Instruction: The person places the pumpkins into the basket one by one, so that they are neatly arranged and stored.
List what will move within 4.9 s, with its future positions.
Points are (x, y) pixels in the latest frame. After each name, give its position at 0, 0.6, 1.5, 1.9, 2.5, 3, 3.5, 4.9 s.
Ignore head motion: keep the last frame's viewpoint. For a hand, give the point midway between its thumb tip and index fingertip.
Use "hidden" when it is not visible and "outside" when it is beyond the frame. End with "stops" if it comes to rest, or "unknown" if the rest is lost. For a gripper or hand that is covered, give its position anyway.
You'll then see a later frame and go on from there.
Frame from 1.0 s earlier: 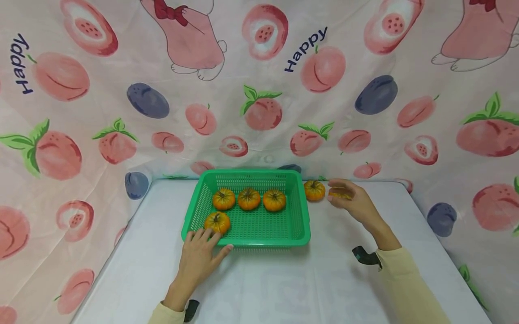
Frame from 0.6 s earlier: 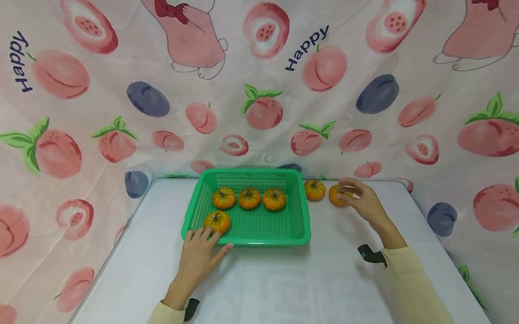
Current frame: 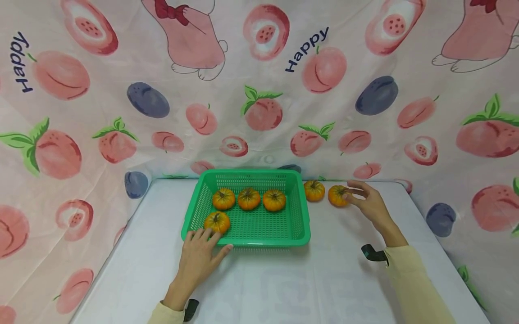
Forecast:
small orange pumpkin: (340, 196) (340, 196) (340, 196) (340, 196) (340, 195) (340, 196) (343, 193) (331, 184)
right hand: (347, 189) (349, 190) (345, 190) (342, 191) (342, 193) (342, 193) (346, 191) (332, 181)

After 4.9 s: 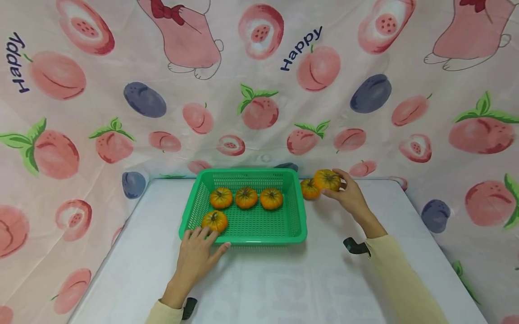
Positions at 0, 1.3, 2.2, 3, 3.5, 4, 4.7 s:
small orange pumpkin: (327, 181) (304, 182) (287, 184) (270, 190) (260, 194) (256, 197) (251, 198)
right hand: (329, 179) (305, 179) (288, 182) (270, 187) (260, 193) (256, 195) (251, 196)

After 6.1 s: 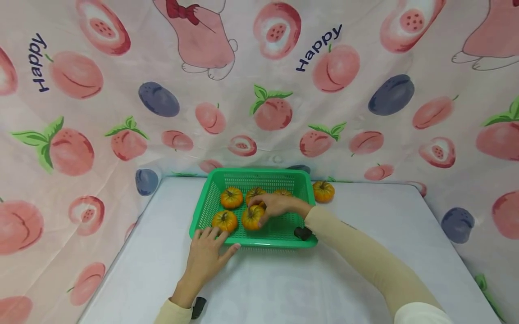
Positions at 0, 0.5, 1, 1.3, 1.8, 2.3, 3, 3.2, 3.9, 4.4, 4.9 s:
right hand: (253, 216) (253, 222) (253, 222) (254, 220) (254, 209) (258, 204) (274, 196) (278, 196) (299, 195) (312, 188) (322, 183)

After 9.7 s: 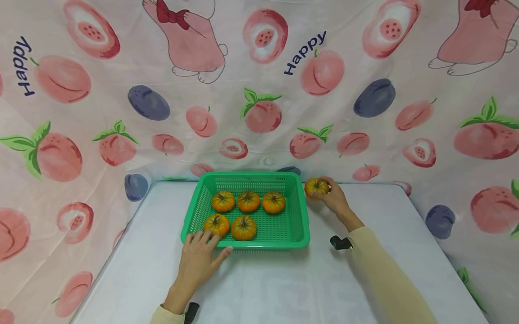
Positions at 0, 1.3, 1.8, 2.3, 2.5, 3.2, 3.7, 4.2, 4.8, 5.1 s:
small orange pumpkin: (317, 189) (312, 189) (306, 195) (299, 200) (295, 202) (284, 210) (277, 215) (274, 215) (274, 214) (271, 218)
right hand: (317, 185) (311, 185) (305, 191) (299, 197) (295, 199) (282, 207) (275, 213) (272, 213) stops

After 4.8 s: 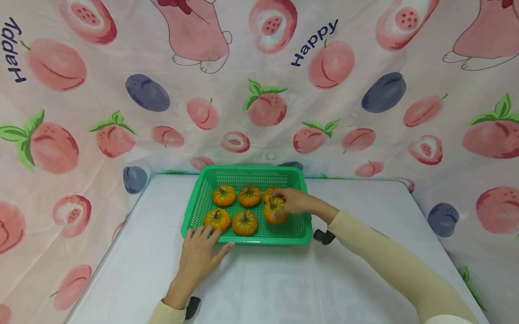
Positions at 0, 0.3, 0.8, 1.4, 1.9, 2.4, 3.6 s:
small orange pumpkin: (277, 211) (274, 214) (273, 216) (273, 220) stops
right hand: (272, 207) (271, 209) (269, 212) (269, 214) (269, 215) (270, 208) (290, 204)

